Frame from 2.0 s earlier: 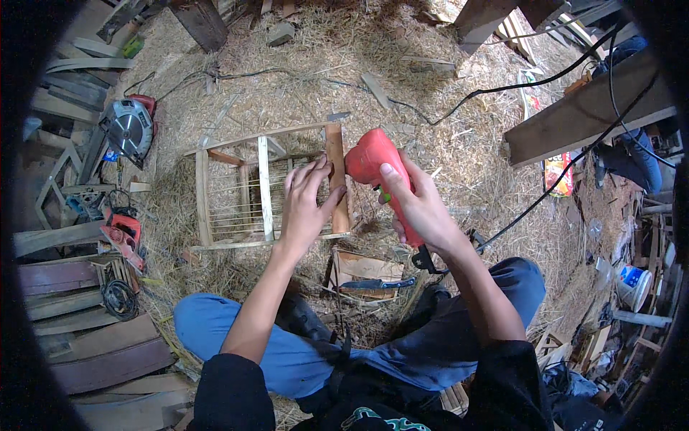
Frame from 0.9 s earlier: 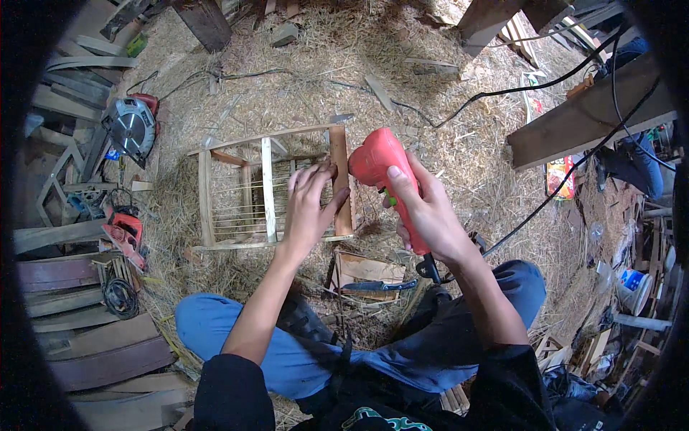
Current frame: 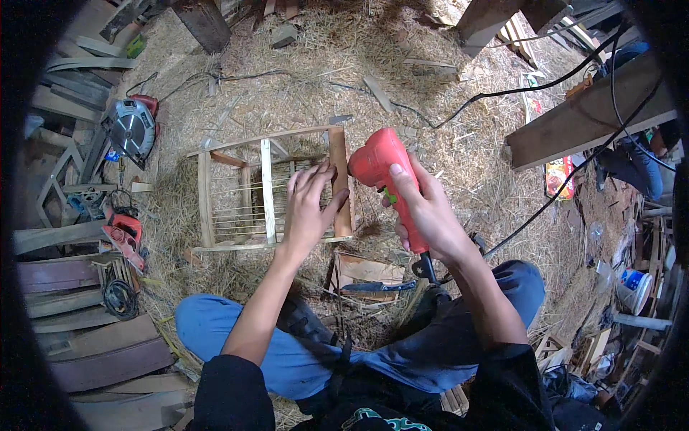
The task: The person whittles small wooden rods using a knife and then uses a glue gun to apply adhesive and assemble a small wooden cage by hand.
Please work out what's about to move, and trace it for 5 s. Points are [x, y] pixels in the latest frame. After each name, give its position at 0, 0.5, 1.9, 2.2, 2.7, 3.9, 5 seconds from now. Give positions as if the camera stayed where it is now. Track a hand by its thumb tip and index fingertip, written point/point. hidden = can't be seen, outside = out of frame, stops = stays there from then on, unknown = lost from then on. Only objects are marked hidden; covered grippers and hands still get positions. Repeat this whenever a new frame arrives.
red electric drill: [386, 168] [384, 170] [392, 166] [386, 167] [384, 179] [384, 193] [384, 193]
left hand: [343, 194]/[331, 172] [340, 194]/[330, 172] [345, 193]/[332, 172] [346, 193]/[332, 171] [346, 193]/[333, 172] [344, 186]/[334, 174] [348, 184]/[327, 145]
right hand: [395, 168]/[392, 159] [392, 171]/[390, 162] [408, 217]/[389, 181] [407, 214]/[386, 184] [403, 213]/[380, 196] [423, 204]/[424, 191] [435, 193]/[428, 191]

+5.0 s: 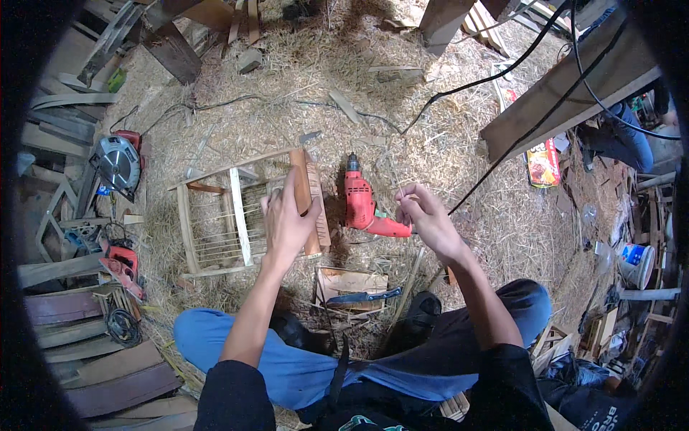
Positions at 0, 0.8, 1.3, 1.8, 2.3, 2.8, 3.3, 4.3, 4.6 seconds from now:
small wooden cage: [251, 213] [227, 198] [282, 210] [363, 221] [341, 207] [270, 192] [286, 176] [330, 176] [318, 178]
thin wooden rod: [395, 178] [290, 170] [354, 85] [432, 124] [405, 139] [339, 141] [343, 145] [363, 159] [354, 176]
left hand: [317, 201]/[292, 166] [202, 215]/[180, 191] [249, 281]/[236, 199] [341, 295]/[346, 214] [325, 289]/[337, 216] [261, 308]/[272, 256] [259, 240]/[275, 252] [311, 174]/[313, 160] [292, 177]/[302, 161]
right hand: [402, 200]/[395, 199] [299, 190]/[306, 183] [350, 158]/[363, 136] [433, 166]/[438, 155] [401, 160]/[408, 146] [344, 146]/[361, 139] [345, 148]/[366, 146] [371, 164]/[372, 158] [362, 187]/[359, 176]

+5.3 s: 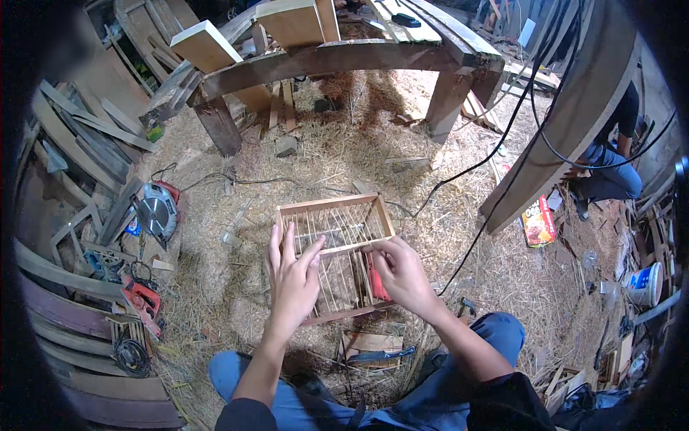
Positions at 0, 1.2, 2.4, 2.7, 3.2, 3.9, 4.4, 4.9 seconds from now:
small wooden cage: [337, 256] [338, 259] [340, 255] [343, 256] [344, 247] [309, 289] [313, 358] [381, 409]
thin wooden rod: [366, 259] [350, 289] [346, 297] [344, 292] [356, 296] [321, 325] [343, 419] outside
left hand: [314, 259]/[321, 242] [321, 254]/[324, 247] [321, 257]/[325, 249] [328, 260]/[330, 248] [334, 251]/[329, 240] [295, 305]/[290, 295] [320, 379]/[294, 359] [386, 415]/[347, 389]
right hand: [377, 254]/[368, 247] [355, 294]/[369, 298] [344, 294]/[355, 294] [342, 282]/[355, 281] [357, 268]/[363, 248] [342, 307]/[334, 283] [353, 361]/[346, 341] [428, 390]/[424, 366]

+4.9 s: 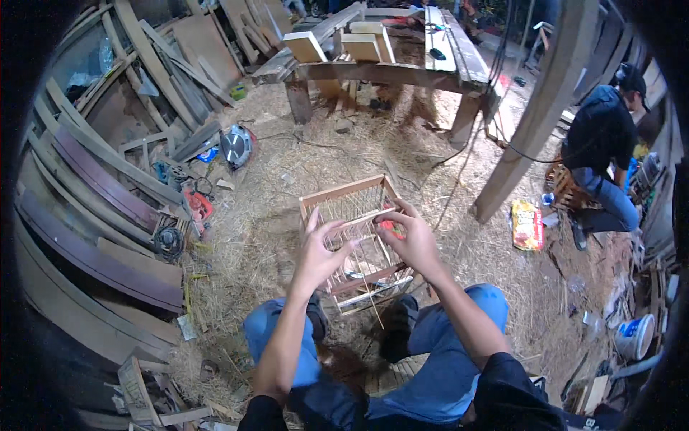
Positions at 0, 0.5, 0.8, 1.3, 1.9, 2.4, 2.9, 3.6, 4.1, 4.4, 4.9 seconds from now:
small wooden cage: [355, 239] [394, 249] [405, 254] [417, 241] [417, 252] [423, 241] [416, 241] [423, 244] [428, 253] [432, 259] [434, 263]
thin wooden rod: [368, 289] [401, 299] [413, 300] [424, 290] [424, 299] [421, 297] [425, 290] [429, 277] [436, 279] [435, 291] [443, 283]
left hand: [356, 241]/[342, 223] [384, 250]/[377, 232] [395, 252]/[388, 235] [403, 245]/[373, 211] [395, 238]/[373, 216] [403, 235]/[379, 212] [408, 233]/[384, 210] [408, 232]/[387, 210] [418, 245]/[397, 216] [427, 253]/[409, 222] [432, 258]/[415, 227]
right hand: [383, 231]/[385, 218] [419, 261]/[420, 235] [434, 267]/[435, 246] [446, 256]/[452, 238] [442, 263]/[449, 246] [440, 264]/[449, 247] [423, 270]/[430, 268] [431, 265]/[436, 265] [444, 244]/[450, 246] [449, 246]/[456, 246] [455, 237]/[460, 236]

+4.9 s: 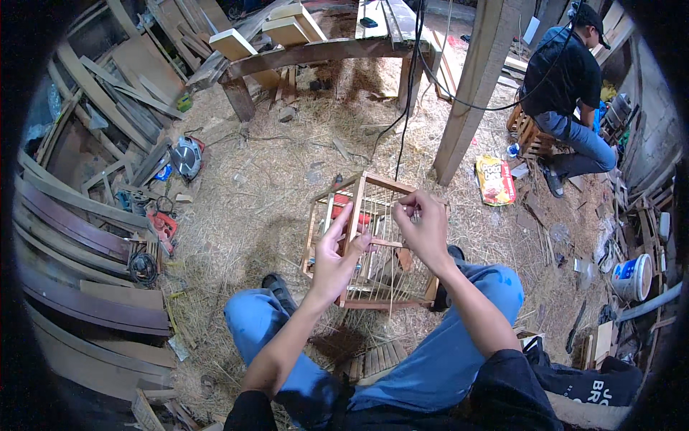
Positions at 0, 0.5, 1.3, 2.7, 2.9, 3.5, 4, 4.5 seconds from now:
small wooden cage: [375, 239] [373, 240] [379, 227] [360, 227] [358, 226] [345, 227] stops
thin wooden rod: [393, 259] [394, 259] [379, 256] [369, 263] [368, 260] [373, 260] [361, 261] [360, 259]
left hand: [368, 234]/[349, 203] [370, 236]/[350, 204] [338, 215]/[325, 192] [318, 211]/[307, 197] [315, 209]/[303, 195] [297, 210]/[288, 198] [309, 213]/[296, 201] [306, 211]/[293, 201]
right hand: [397, 206]/[403, 203] [397, 206]/[400, 206] [384, 221]/[387, 211] [364, 266]/[373, 265] [371, 269]/[380, 269] [381, 288]/[392, 286] [367, 292]/[378, 290] [369, 285]/[381, 284]

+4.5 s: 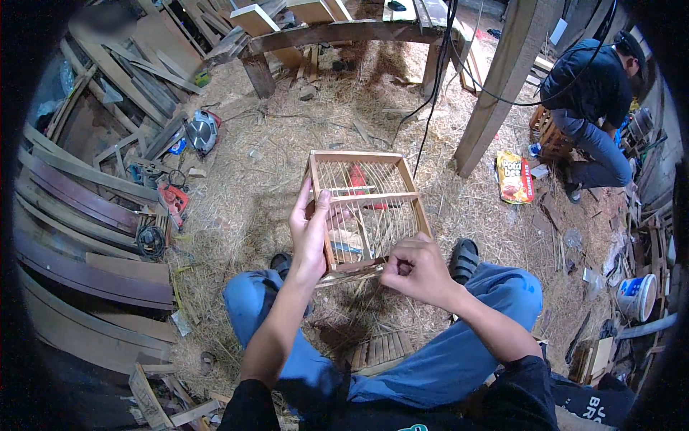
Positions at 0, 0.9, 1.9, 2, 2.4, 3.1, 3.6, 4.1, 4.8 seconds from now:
small wooden cage: [363, 212] [365, 216] [366, 218] [367, 219] [365, 217] [370, 218] [370, 220] [349, 229] [369, 246]
thin wooden rod: [378, 246] [379, 249] [384, 252] [383, 254] [383, 250] [374, 261] [384, 249] [380, 241] [386, 245]
left hand: [325, 191]/[312, 180] [347, 199]/[329, 183] [364, 203]/[341, 183] [360, 201]/[337, 182] [358, 200]/[336, 181] [350, 199]/[334, 184] [358, 203]/[339, 184] [363, 212]/[342, 193] [372, 214]/[359, 203]
right hand: [386, 273]/[398, 273] [381, 262]/[389, 263] [379, 225]/[386, 225] [376, 225]/[384, 226] [375, 231]/[382, 228] [370, 245]/[378, 243] [378, 233]/[383, 234] [379, 232]/[384, 233] [385, 211]/[390, 207]

